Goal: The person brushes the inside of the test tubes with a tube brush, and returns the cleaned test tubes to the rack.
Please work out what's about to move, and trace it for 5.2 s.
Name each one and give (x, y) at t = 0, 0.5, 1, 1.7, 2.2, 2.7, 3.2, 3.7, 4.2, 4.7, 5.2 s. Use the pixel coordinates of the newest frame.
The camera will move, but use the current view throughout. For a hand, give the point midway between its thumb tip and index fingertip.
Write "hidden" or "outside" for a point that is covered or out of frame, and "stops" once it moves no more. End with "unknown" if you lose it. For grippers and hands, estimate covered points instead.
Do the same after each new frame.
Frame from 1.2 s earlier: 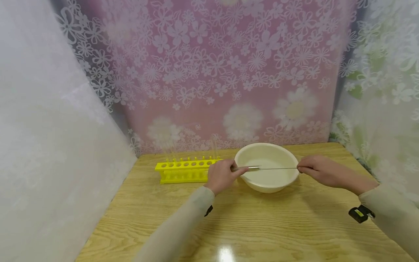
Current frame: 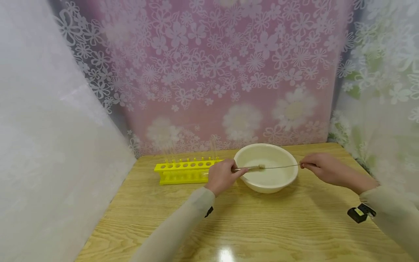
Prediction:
wire tube brush with tan bristles: (272, 168) (250, 170) (245, 172) (250, 172) (256, 171) (275, 167) (282, 166) (277, 166) (247, 173) stops
right hand: (304, 166) (281, 168) (273, 172) (281, 172) (287, 170) (305, 164) (313, 162) (306, 162) (277, 170) (273, 174) (279, 173)

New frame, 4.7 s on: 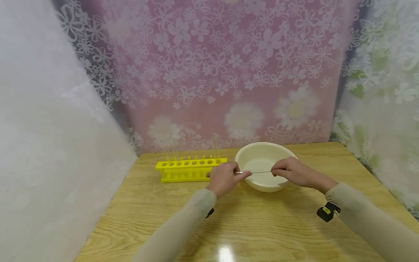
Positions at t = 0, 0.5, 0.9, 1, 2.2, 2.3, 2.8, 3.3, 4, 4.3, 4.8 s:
wire tube brush with tan bristles: (246, 173) (249, 172) (265, 169) (277, 168) (306, 162) (306, 163) (304, 166) stops
clear glass test tube: (234, 173) (237, 172) (229, 172) (223, 172) (222, 168) (222, 168) (222, 167) (224, 163) stops
left hand: (249, 175) (252, 175) (244, 174) (237, 173) (237, 169) (237, 169) (238, 168) (241, 164) stops
right hand: (275, 173) (281, 172) (295, 168) (307, 164) (343, 157) (342, 157) (340, 158) stops

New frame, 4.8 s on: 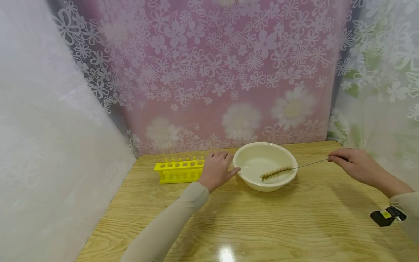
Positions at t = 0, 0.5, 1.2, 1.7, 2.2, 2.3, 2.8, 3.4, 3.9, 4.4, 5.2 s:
wire tube brush with tan bristles: (300, 167) (299, 167) (296, 166) (294, 164) (292, 165) (293, 165) (294, 165) (291, 165) stops
clear glass test tube: (222, 163) (221, 156) (199, 141) (196, 139) (200, 141) (201, 142) (203, 153) (203, 157) stops
left hand: (239, 164) (233, 153) (207, 139) (203, 139) (206, 140) (208, 140) (212, 152) (214, 155) (211, 155) (193, 155) (179, 157)
right hand: (332, 157) (331, 157) (327, 156) (324, 155) (323, 156) (323, 156) (324, 156) (320, 155) stops

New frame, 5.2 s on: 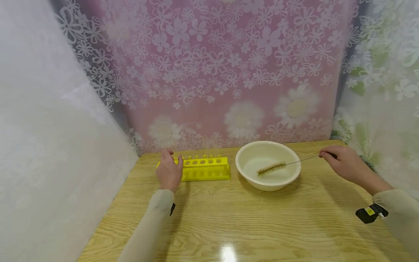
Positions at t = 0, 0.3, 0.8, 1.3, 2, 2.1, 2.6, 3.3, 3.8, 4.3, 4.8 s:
clear glass test tube: (177, 157) (177, 157) (176, 157) (177, 154) (178, 145) (179, 145) (190, 147) (219, 152) (229, 158) (230, 164) (228, 168)
left hand: (181, 155) (182, 156) (182, 155) (182, 153) (183, 144) (186, 143) (196, 143) (225, 149) (238, 159) (242, 164) (241, 168)
right hand: (323, 154) (324, 152) (326, 151) (328, 151) (327, 147) (326, 147) (327, 148) (328, 150) (330, 148) stops

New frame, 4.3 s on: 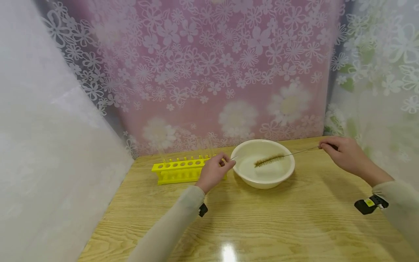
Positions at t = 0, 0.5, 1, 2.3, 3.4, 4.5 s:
wire tube brush with tan bristles: (292, 154) (292, 153) (292, 150) (288, 155) (260, 164) (248, 167)
clear glass test tube: (225, 164) (223, 168) (225, 168) (226, 169) (232, 169) (238, 168)
left hand: (237, 163) (236, 167) (237, 167) (240, 168) (248, 169) (253, 168)
right hand: (323, 145) (324, 143) (327, 142) (321, 146) (289, 155) (277, 162)

